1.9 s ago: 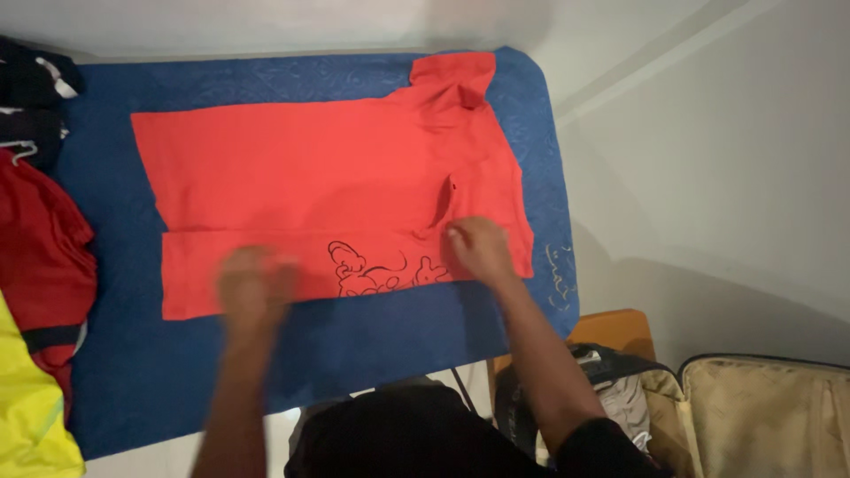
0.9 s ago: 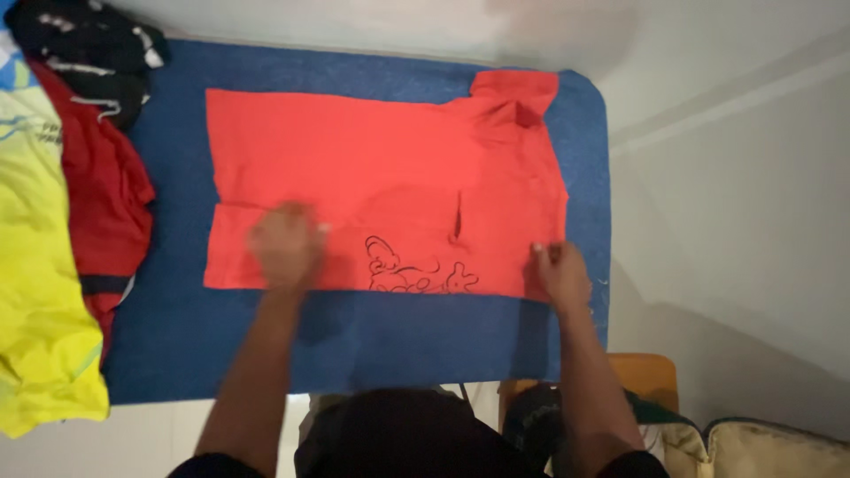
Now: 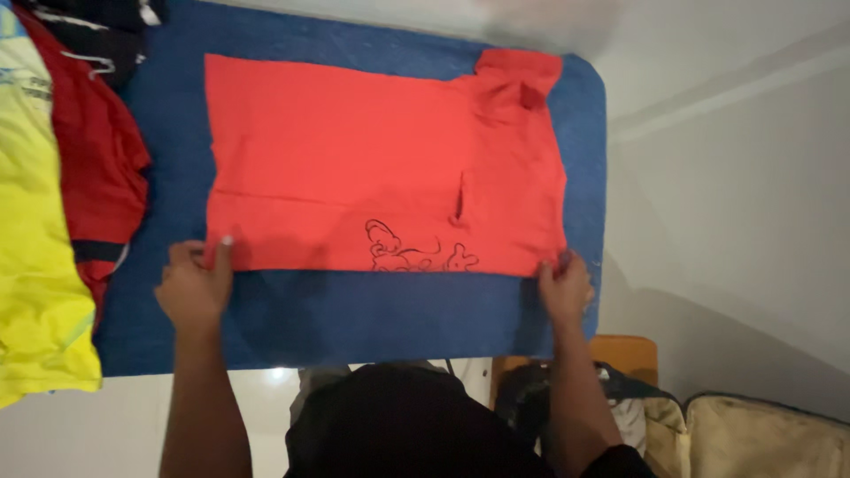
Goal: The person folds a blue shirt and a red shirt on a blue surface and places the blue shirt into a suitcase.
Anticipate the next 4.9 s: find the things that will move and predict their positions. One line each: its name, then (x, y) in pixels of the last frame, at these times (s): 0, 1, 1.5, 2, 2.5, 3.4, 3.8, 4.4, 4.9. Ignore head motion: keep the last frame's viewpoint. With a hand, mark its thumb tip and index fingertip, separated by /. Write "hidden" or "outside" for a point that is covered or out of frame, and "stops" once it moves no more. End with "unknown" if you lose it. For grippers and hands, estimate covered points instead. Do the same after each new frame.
red T-shirt with black drawing: (385, 175) (372, 174) (374, 172) (385, 179) (376, 173) (376, 174) (375, 155) (370, 203) (368, 211)
left hand: (226, 244)/(197, 245) (477, 205)/(461, 165) (471, 212)/(475, 207) (478, 261)/(489, 245) (469, 284)/(464, 238) (251, 66)/(244, 38) (241, 58)/(237, 57) (219, 174)/(218, 169) (200, 162)/(198, 158)
right hand: (546, 261)/(569, 252) (524, 173)/(537, 159) (555, 231)/(557, 223) (530, 258)/(533, 246) (495, 258)/(531, 229) (507, 79)/(514, 59) (514, 45)/(517, 39) (502, 246)/(504, 238) (534, 171)/(541, 171)

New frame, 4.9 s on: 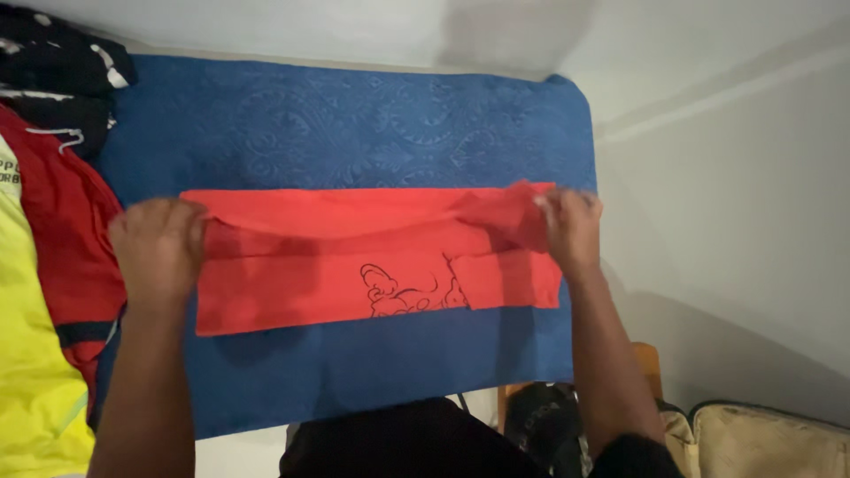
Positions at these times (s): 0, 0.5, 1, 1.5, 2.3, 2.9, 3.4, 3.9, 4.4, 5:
red T-shirt with black drawing: (379, 255) (384, 247) (367, 255) (360, 263) (351, 267) (352, 261) (353, 260) (358, 271) (368, 265) (361, 256)
left hand: (200, 220)/(198, 215) (213, 228)/(217, 230) (435, 305)/(438, 260) (477, 277)/(493, 267) (471, 289)/(486, 274) (473, 290)/(487, 277) (464, 216)/(453, 203) (450, 228)/(438, 205) (448, 245)/(439, 211) (191, 221)/(160, 213)
right hand: (540, 201)/(547, 201) (543, 259)/(547, 258) (498, 295)/(501, 285) (513, 232)/(505, 253) (505, 235)/(511, 235) (511, 267)/(536, 253) (548, 221)/(522, 231) (524, 226)/(529, 240) (487, 220)/(517, 191) (369, 241)/(387, 201)

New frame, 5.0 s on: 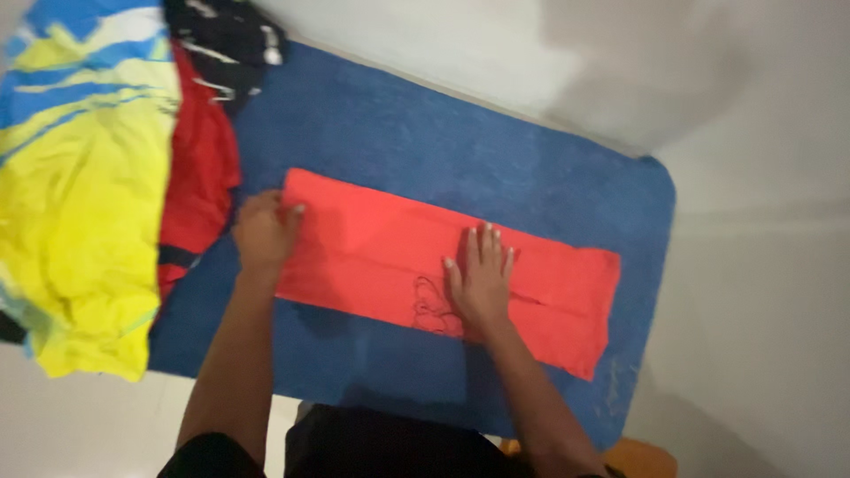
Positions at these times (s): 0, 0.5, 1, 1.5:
left hand: (302, 205)/(279, 191) (329, 201)/(326, 191) (294, 163)/(298, 197) (324, 179)/(321, 191)
right hand: (451, 261)/(477, 228) (439, 257)/(463, 226) (450, 254)/(474, 224) (502, 246)/(523, 232)

